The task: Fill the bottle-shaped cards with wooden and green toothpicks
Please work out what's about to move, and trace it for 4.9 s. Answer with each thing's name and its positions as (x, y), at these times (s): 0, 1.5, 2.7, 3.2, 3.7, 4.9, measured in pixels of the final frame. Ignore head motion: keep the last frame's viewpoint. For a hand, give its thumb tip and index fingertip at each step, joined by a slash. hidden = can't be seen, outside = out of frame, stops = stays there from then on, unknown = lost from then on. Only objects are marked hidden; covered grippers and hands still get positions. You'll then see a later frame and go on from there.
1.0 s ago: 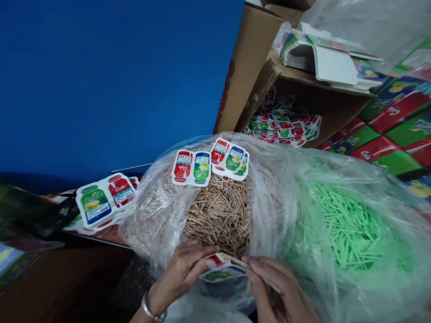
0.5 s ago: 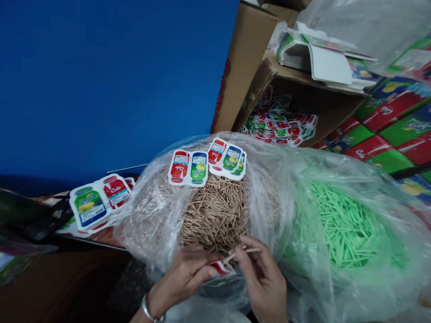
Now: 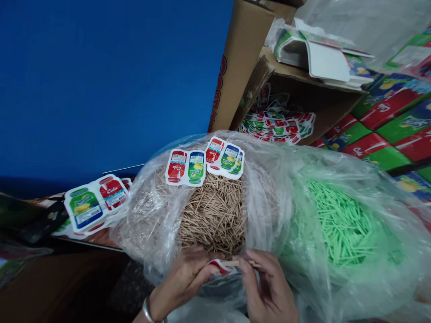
red and green bottle-shaped card: (221, 271) hidden hidden hidden hidden (206, 242)
bunch of green toothpicks: hidden hidden hidden (370, 230) (277, 231) (243, 243)

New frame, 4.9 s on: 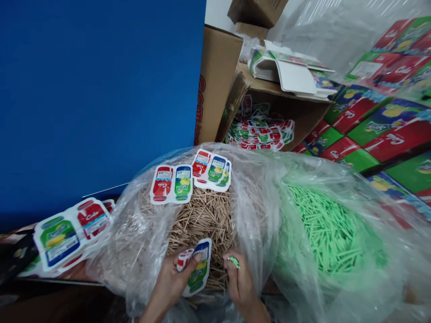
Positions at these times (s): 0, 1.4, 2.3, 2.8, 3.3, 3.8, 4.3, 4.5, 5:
red and green bottle-shaped card: (195, 266) (212, 270) (208, 268) (206, 267) (207, 279) (202, 278) (199, 271) (196, 249) (166, 189)
bunch of green toothpicks: (234, 262) (227, 255) hidden hidden hidden hidden hidden hidden hidden
left hand: (200, 254)/(198, 265) (211, 274)/(215, 275) unknown
right hand: (229, 262)/(222, 256) (230, 244)/(221, 249) (259, 261)/(248, 243) (322, 247)/(316, 239) (286, 279)/(289, 268) (224, 276)/(216, 270) (205, 280)/(204, 258) (202, 255)/(196, 248) (177, 186)/(177, 178)

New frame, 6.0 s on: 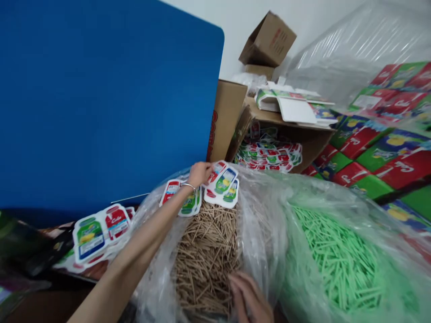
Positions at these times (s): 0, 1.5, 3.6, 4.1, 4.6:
red and green bottle-shaped card: (221, 178) outside outside (213, 295) (221, 280)
left hand: (215, 168)/(212, 170) outside outside (207, 282)/(212, 261) (218, 266)/(217, 255)
right hand: (240, 286)/(233, 276) (223, 314)/(210, 289) (232, 305)/(223, 305) (219, 306)/(218, 296) unknown

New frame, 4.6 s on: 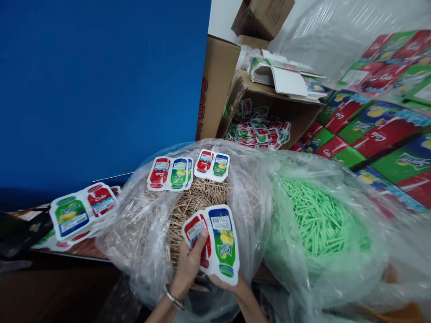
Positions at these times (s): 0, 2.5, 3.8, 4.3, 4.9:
red and green bottle-shaped card: (211, 242) (193, 274) (179, 244) (179, 247) (192, 257)
bunch of wooden toothpicks: hidden hidden (225, 265) (224, 264) (235, 248)
left hand: (208, 230)/(207, 222) (184, 269)/(193, 258) (178, 238)/(178, 233) (174, 236)/(177, 242) (185, 246)/(184, 260)

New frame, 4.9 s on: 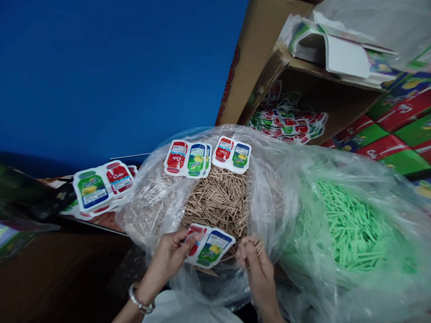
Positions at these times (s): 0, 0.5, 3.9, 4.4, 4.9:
red and green bottle-shaped card: (207, 247) (216, 269) hidden hidden (214, 233)
bunch of wooden toothpicks: (255, 246) (239, 234) hidden hidden hidden
bunch of green toothpicks: hidden hidden hidden (395, 240) (276, 232)
left hand: (201, 236)/(198, 248) (221, 258)/(212, 265) unknown
right hand: (248, 244)/(241, 243) (237, 221)/(229, 228) (379, 250)/(367, 245) (401, 236)/(382, 234) (271, 233)/(260, 232)

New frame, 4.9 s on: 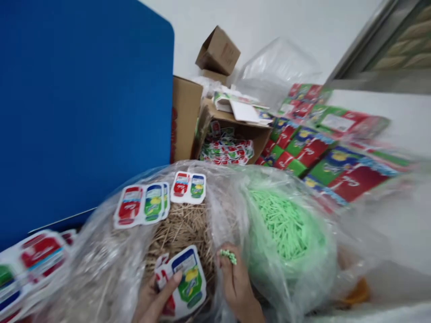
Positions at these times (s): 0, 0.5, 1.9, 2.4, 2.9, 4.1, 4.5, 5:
red and green bottle-shaped card: (181, 283) (169, 289) (193, 289) (185, 290) (179, 291) (140, 201) stops
red and green bottle-shaped card: (189, 188) (189, 188) (189, 188) (189, 188) (189, 188) (189, 188) (187, 184) (192, 205)
bunch of green toothpicks: (228, 257) (208, 281) (223, 259) (207, 267) hidden hidden hidden hidden
left hand: (182, 270)/(178, 269) (179, 277)/(176, 281) (195, 290)/(191, 300) (193, 289)/(188, 294) (190, 294)/(186, 298) (169, 180)/(169, 173) (179, 176)/(175, 175) (182, 198)/(184, 204)
right hand: (224, 259)/(217, 262) (205, 281)/(195, 282) (224, 251)/(215, 257) (202, 268)/(191, 263) (200, 291)/(189, 289) (167, 205)/(167, 200) (200, 265)/(191, 262) (217, 241)/(231, 216)

